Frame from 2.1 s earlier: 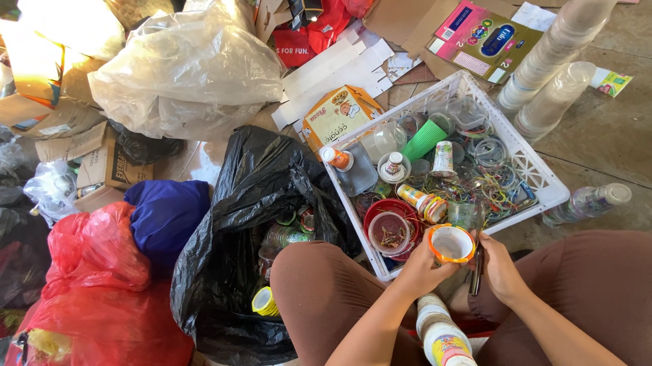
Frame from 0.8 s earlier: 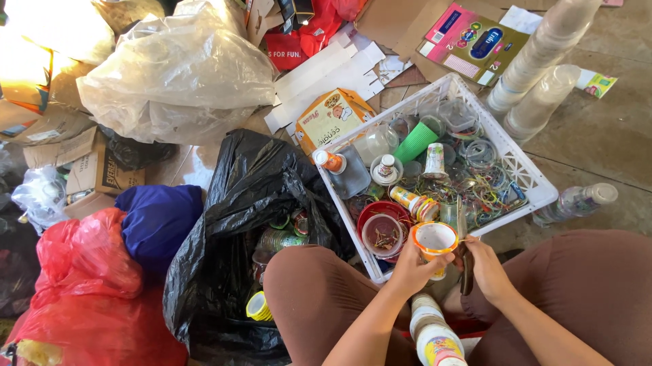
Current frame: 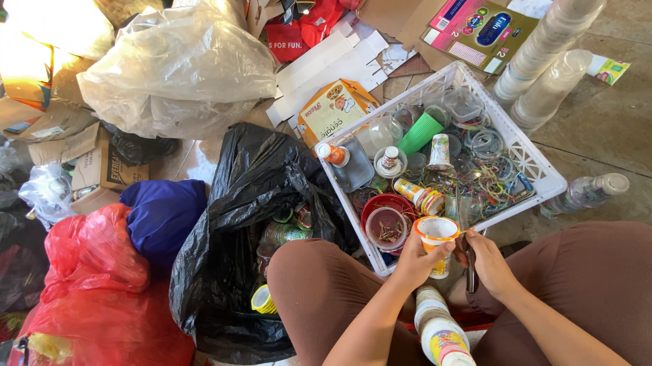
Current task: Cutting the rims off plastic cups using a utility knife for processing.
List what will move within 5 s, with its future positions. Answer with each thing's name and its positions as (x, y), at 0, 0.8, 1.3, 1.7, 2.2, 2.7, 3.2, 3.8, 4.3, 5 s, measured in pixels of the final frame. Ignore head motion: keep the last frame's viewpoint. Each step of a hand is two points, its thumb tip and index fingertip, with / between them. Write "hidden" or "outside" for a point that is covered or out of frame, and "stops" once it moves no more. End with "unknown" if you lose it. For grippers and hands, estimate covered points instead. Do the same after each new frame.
metal knife: (468, 242) (450, 240) (463, 238) (471, 237) (468, 244) (466, 247) (457, 242) (457, 245) (459, 245) (465, 248)
orange and white plastic cup: (437, 242) (423, 234) (435, 236) (441, 241) (439, 242) (435, 243) (426, 235) (426, 238) (430, 240) (438, 242)
left hand: (450, 246)/(440, 226) (419, 225)/(416, 215) (450, 242)/(434, 220) (451, 252)/(431, 220) (451, 251)/(424, 220) (446, 246)/(420, 218) (436, 237)/(412, 216) (433, 238)/(412, 217) (438, 243)/(418, 221) (440, 242)/(421, 221)
right hand: (472, 230)/(461, 251) (458, 243)/(447, 239) (469, 234)/(459, 250) (477, 233)/(464, 245) (471, 236)/(463, 250) (468, 238)/(461, 255) (463, 238)/(454, 252) (459, 231)/(446, 243) (461, 229)/(448, 239) (466, 230)/(463, 248)

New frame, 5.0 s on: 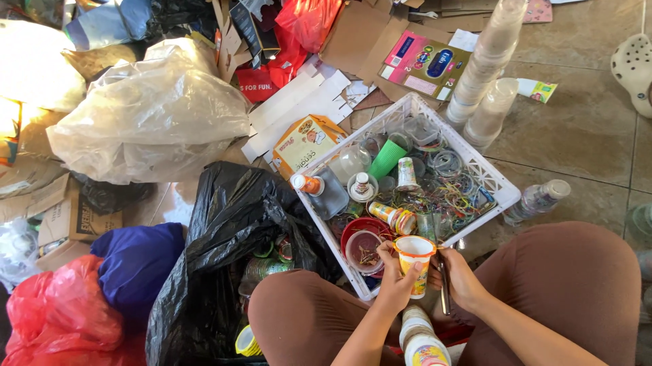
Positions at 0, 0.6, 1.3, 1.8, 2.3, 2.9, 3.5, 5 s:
metal knife: (441, 266) (443, 261) (452, 263) (456, 250) (455, 233) (452, 231) (462, 230) (451, 241)
orange and white plastic cup: (415, 263) (413, 262) (413, 262) (417, 258) (379, 251) (384, 251) (385, 252) (406, 259)
left hand: (416, 263)/(396, 244) (413, 262)/(395, 244) (417, 265)/(394, 245) (425, 266)/(398, 247) (378, 244)/(359, 244) (381, 245)/(362, 246) (387, 243)/(367, 239) (411, 257)/(403, 235)
right hand: (440, 249)/(439, 266) (451, 238)/(435, 251) (438, 249)/(437, 251) (440, 249)/(442, 249) (436, 248)/(446, 227) (449, 244)/(448, 227) (453, 240)/(461, 221) (432, 248)/(428, 239)

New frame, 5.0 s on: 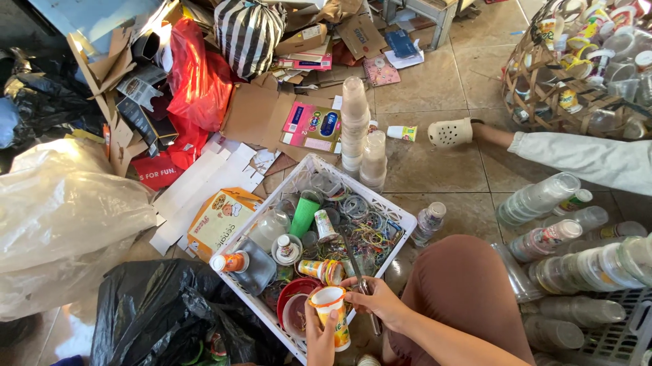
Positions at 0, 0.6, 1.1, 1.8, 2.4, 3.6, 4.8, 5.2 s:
metal knife: (361, 283) (359, 294) (371, 293) (364, 293) (359, 290) (351, 303) (365, 305) (365, 304)
orange and white plastic cup: (331, 315) (335, 318) (347, 319) (349, 321) (348, 322) (342, 320) (330, 318) (330, 317)
left hand: (334, 312)/(322, 291) (340, 319)/(324, 294) (357, 339)/(334, 301) (358, 344)/(342, 303) (364, 336)/(343, 304) (353, 328)/(338, 302) (345, 331)/(319, 302) (344, 332)/(319, 301)
right hand: (346, 296)/(343, 288) (365, 283)/(360, 303) (371, 272)/(365, 296) (363, 281)/(366, 310) (363, 284)/(374, 311) (356, 296)/(366, 320) (353, 304)/(350, 302) (357, 303)/(350, 300)

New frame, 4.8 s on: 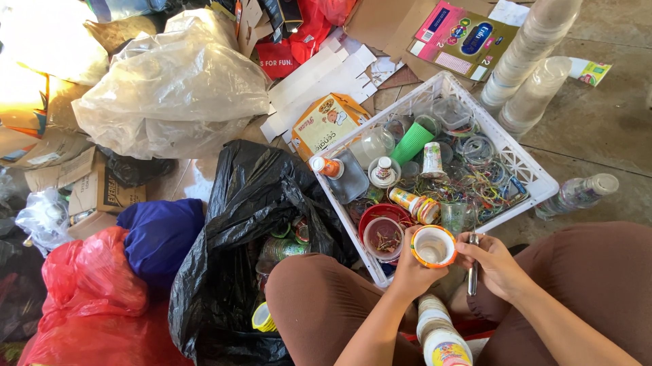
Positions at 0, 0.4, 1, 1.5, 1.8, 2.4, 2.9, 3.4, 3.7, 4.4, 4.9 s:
metal knife: (473, 252) (472, 251) (473, 252) (472, 247) (469, 228) (456, 231) (459, 232) (459, 234) (460, 233) (459, 233) (453, 239)
left hand: (444, 266)/(428, 229) (445, 267)/(430, 228) (447, 266)/(433, 228) (446, 257)/(427, 225) (448, 255)/(429, 227) (435, 243)/(430, 229) (433, 241)/(431, 228) (435, 241)/(431, 229) (437, 244)/(433, 233) (439, 244)/(434, 233) (433, 237)/(428, 228)
right hand: (459, 246)/(456, 242) (464, 247)/(455, 241) (461, 246)/(457, 243) (453, 240)/(455, 239) (469, 225)/(460, 234) (462, 235)/(453, 243) (462, 232)/(457, 241) (462, 235)/(454, 235) (462, 234)/(454, 237) (462, 235)/(455, 241) (456, 241)/(447, 242)

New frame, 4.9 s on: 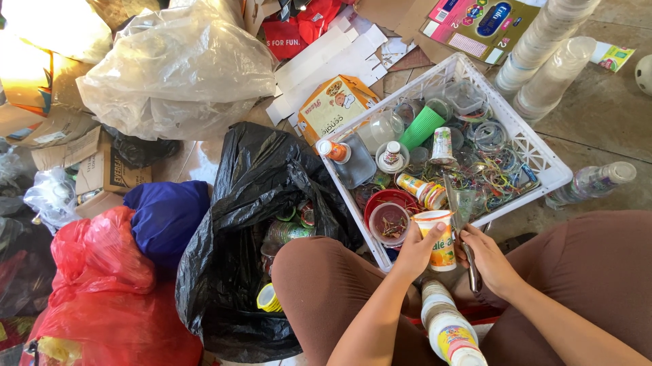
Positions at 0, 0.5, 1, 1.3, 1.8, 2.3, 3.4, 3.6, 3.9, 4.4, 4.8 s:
metal knife: (461, 230) (460, 230) (467, 229) (470, 235) (469, 241) (459, 242) (470, 224) (465, 226) (464, 226) (480, 222) (471, 232)
left hand: (440, 227)/(434, 218) (442, 228)/(432, 217) (452, 240)/(430, 215) (457, 247)/(431, 218) (454, 239)/(427, 214) (443, 228)/(416, 210) (453, 241)/(428, 217) (451, 235)/(426, 214) (450, 232)/(420, 211) (456, 237)/(433, 217) (449, 232)/(423, 214)
right hand: (463, 232)/(454, 232) (462, 232)/(453, 222) (468, 229)/(459, 229) (467, 230)/(461, 231) (465, 230)/(461, 237) (461, 238)/(455, 242) (470, 226)/(464, 234) (468, 229)/(461, 233) (466, 229)/(460, 234) (478, 218)/(472, 223) (469, 226)/(463, 233)

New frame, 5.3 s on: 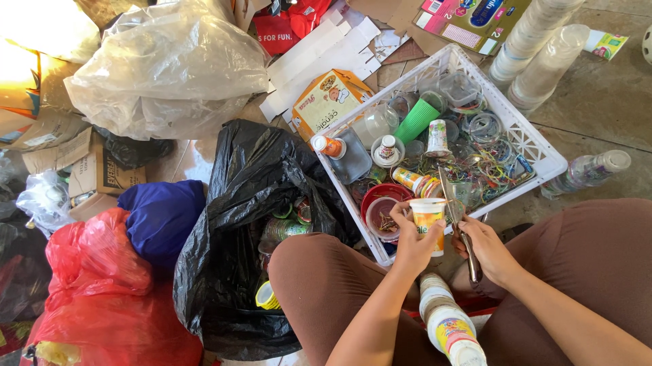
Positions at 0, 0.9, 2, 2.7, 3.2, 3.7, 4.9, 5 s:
metal knife: (459, 224) (470, 223) (469, 213) (473, 206) (477, 203) (489, 192) (474, 192) (473, 189)
orange and white plastic cup: (430, 226) (441, 231) (415, 237) hidden hidden (449, 345) stops
left hand: (437, 221)/(409, 207) (445, 230)/(422, 214) (421, 257)/(400, 226) unknown
right hand: (460, 224)/(449, 222) (468, 216)/(464, 225) (475, 219)/(480, 189) (488, 204)/(491, 193) (498, 203)/(495, 192) (494, 202)/(499, 188) (471, 202)/(482, 192) (468, 203)/(479, 192)

